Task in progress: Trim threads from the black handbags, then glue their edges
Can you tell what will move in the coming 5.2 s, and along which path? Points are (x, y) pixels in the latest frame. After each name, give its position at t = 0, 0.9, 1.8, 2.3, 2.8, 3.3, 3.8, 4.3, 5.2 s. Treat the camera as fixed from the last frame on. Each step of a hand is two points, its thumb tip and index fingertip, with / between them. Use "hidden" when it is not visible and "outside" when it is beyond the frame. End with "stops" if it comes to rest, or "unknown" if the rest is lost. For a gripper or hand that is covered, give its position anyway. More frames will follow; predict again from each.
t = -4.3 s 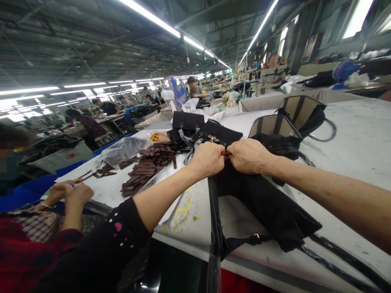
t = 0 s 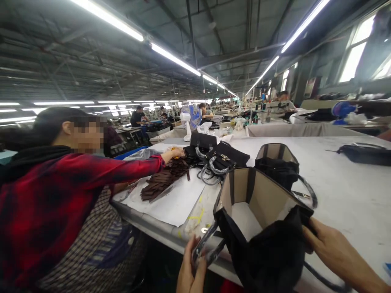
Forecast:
black handbag with tan interior: (261, 228) (262, 222) (267, 205) (260, 202) (252, 199) (263, 208) (267, 210) stops
left hand: (201, 253)/(194, 234) (232, 212)/(227, 186) (228, 214)/(229, 190) unknown
right hand: (296, 221)/(303, 234) (259, 268)/(253, 233) (244, 191)/(249, 180) unknown

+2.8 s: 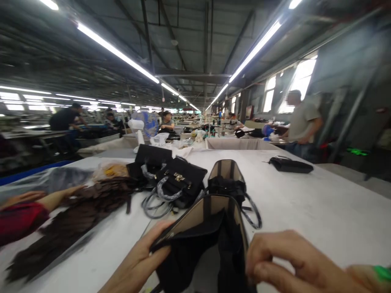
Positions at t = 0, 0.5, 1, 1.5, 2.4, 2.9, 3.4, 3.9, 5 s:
black handbag with tan interior: (205, 248) (217, 263) (222, 262) (223, 264) (224, 262) (224, 260) (225, 261) (225, 260) (219, 251)
left hand: (172, 244)/(180, 219) (176, 249)/(179, 232) (177, 244)/(179, 233) (178, 242)/(179, 236) (176, 237)/(183, 232) (181, 227)/(186, 230) (182, 228)/(184, 235) (182, 229)/(184, 235) (194, 216)/(188, 224)
right hand: (258, 265)/(262, 286) (194, 242)/(198, 237) (192, 218)/(197, 228) (191, 219)/(197, 225) (191, 219)/(197, 225) (201, 213)/(204, 219) (203, 206)/(206, 211) (204, 206)/(207, 211) (216, 202)/(212, 199)

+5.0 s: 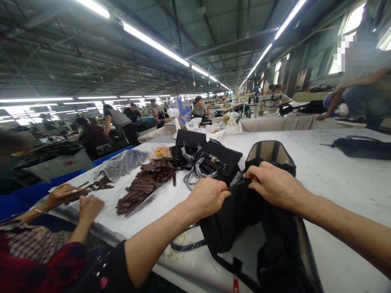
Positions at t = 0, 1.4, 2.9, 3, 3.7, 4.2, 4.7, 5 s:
black handbag with tan interior: (257, 228) (250, 226) (258, 225) (258, 226) (261, 219) (262, 215) (261, 214) (258, 216)
left hand: (230, 193)/(223, 199) (217, 184)/(215, 189) (257, 193)/(256, 193) (255, 189)/(253, 190) (251, 177)/(248, 179) (253, 177)/(249, 178) (251, 177)/(248, 177) (241, 175)/(243, 178)
right hand: (254, 183)/(249, 180) (256, 178)/(251, 173) (308, 225)/(300, 218) (306, 217)/(300, 213) (287, 194)/(287, 194) (274, 184)/(274, 187) (262, 178)/(265, 183) (262, 177)/(264, 181)

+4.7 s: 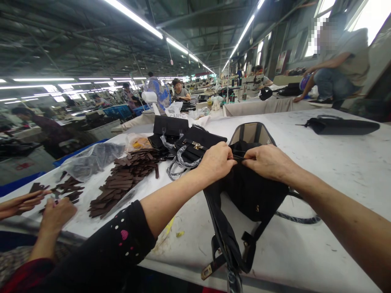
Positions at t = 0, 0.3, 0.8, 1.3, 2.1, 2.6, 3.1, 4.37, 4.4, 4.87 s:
black handbag with tan interior: (244, 197) (241, 200) (241, 201) (244, 204) (246, 212) (241, 211) (243, 212) (242, 212) (242, 212) (245, 212)
left hand: (234, 162)/(231, 162) (224, 160)/(226, 163) (225, 158)/(222, 160) (226, 162)/(228, 159) (225, 174)/(223, 168) (223, 173)/(221, 164) (221, 170)/(218, 170) (216, 168)/(213, 170) stops
right hand: (245, 161)/(248, 166) (245, 161)/(247, 164) (246, 162)/(246, 166) (237, 161)/(235, 164) (240, 163)/(235, 162) (235, 164)/(229, 165) (235, 163)/(229, 164) (231, 163)/(231, 165) (231, 163)/(230, 165) (225, 166)/(225, 166)

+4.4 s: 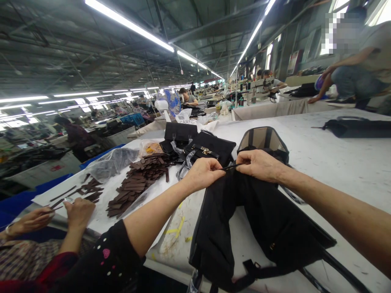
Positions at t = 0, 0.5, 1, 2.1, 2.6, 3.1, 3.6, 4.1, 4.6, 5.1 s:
black handbag with tan interior: (252, 220) (255, 220) (256, 224) hidden hidden (216, 210) (216, 215) (216, 222) stops
left hand: (224, 173)/(221, 176) (225, 172)/(223, 177) (230, 171)/(227, 176) (168, 177)/(175, 168) unknown
right hand: (240, 168)/(239, 170) (233, 171)/(233, 172) (234, 171)/(230, 174) unknown

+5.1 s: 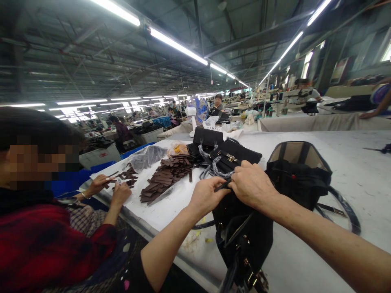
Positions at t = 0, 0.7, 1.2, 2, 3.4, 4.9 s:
black handbag with tan interior: (243, 228) (247, 218) (247, 218) (247, 218) (240, 227) (247, 206)
left hand: (228, 190)/(228, 189) (228, 188)/(231, 188) (233, 189)/(231, 190) (243, 182)/(243, 184) (225, 177)/(223, 179) (234, 173)/(231, 176)
right hand: (231, 183)/(237, 187) (246, 176)/(252, 182) (247, 175)/(253, 182) (260, 175)/(264, 178) unknown

